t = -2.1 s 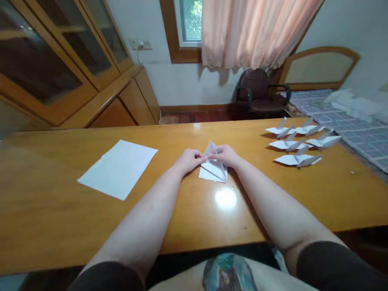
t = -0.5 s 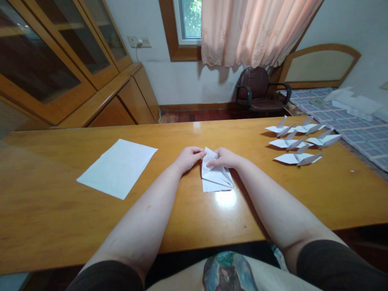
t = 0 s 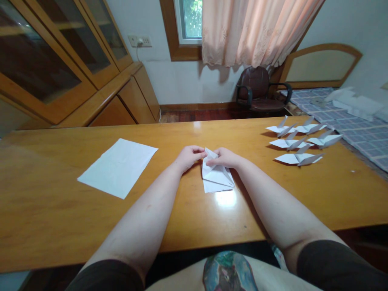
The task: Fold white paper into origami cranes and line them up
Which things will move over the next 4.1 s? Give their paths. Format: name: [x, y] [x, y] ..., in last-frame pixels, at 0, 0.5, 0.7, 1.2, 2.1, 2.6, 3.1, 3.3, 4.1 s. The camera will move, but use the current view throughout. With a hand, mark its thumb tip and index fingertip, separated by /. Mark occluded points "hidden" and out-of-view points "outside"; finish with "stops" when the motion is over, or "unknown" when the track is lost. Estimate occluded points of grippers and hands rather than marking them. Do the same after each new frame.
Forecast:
partly folded white origami paper: [216, 174] [218, 175] [218, 175] [218, 175] [216, 173] [212, 170] [212, 168] [212, 168] [213, 164]
right hand: [207, 165]/[210, 165] [208, 167]/[212, 166] [208, 167]/[212, 165] [208, 166]/[211, 165] [207, 163]/[210, 162] [207, 163]/[208, 161] [207, 160]/[209, 159] [206, 160]/[210, 159] [208, 155]/[211, 155]

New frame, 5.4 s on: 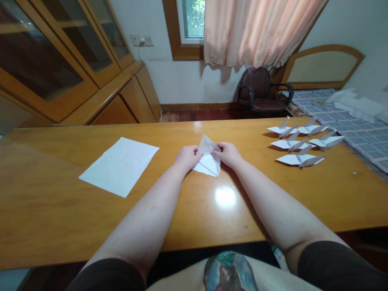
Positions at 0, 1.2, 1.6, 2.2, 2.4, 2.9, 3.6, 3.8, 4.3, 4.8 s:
right hand: [213, 152]/[214, 152] [214, 152]/[216, 157] [213, 155]/[216, 155] [213, 153]/[216, 156] [213, 156]/[215, 157] [209, 157]/[209, 159] [209, 156]/[214, 156] stops

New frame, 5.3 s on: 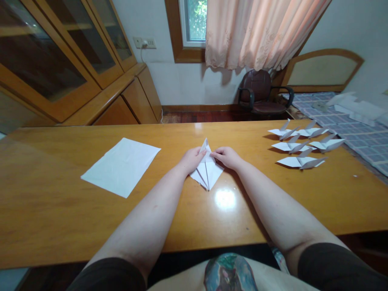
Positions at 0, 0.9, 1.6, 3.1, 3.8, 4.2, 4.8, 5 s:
partly folded white origami paper: [207, 167] [209, 157] [209, 160] [207, 160] [208, 160] [208, 160] [205, 155] [202, 156]
left hand: [206, 152]/[207, 155] [210, 159]/[206, 155] [209, 160]/[206, 159] [211, 164]/[207, 160] [208, 160]/[206, 160] [206, 159]/[206, 159] [210, 163]/[209, 163] [216, 174]/[210, 159]
right hand: [210, 154]/[215, 161] [212, 153]/[215, 156] [213, 158]/[208, 155] [211, 159]/[213, 159] [215, 160]/[219, 160] stops

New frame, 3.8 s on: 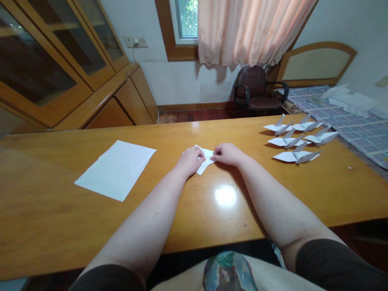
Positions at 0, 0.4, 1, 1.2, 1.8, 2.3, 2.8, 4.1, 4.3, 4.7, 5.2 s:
left hand: [205, 159]/[203, 159] [203, 158]/[203, 158] [207, 162]/[206, 162] [214, 173]/[207, 158] [213, 174]/[207, 155] [214, 174]/[208, 156] stops
right hand: [212, 158]/[216, 158] [213, 156]/[216, 157] [213, 156]/[215, 156] [213, 157]/[215, 157] [213, 156]/[215, 157] [209, 161]/[215, 157] [211, 162]/[217, 156] [224, 154]/[223, 152] [224, 153]/[223, 154] [225, 154]/[224, 154] [229, 153]/[223, 153]

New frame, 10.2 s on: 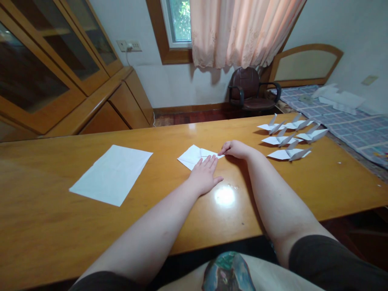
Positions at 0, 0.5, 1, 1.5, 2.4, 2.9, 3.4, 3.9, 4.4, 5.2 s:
left hand: [223, 178]/[219, 159] [221, 175]/[217, 158] [212, 167]/[211, 165] [211, 164]/[210, 165] [211, 164]/[210, 165] [214, 168]/[212, 167] stops
right hand: [224, 154]/[219, 155] [223, 153]/[220, 155] [215, 163]/[218, 164] [218, 166]/[215, 165] [218, 168]/[215, 166] [217, 165]/[215, 165] [217, 169]/[214, 163] stops

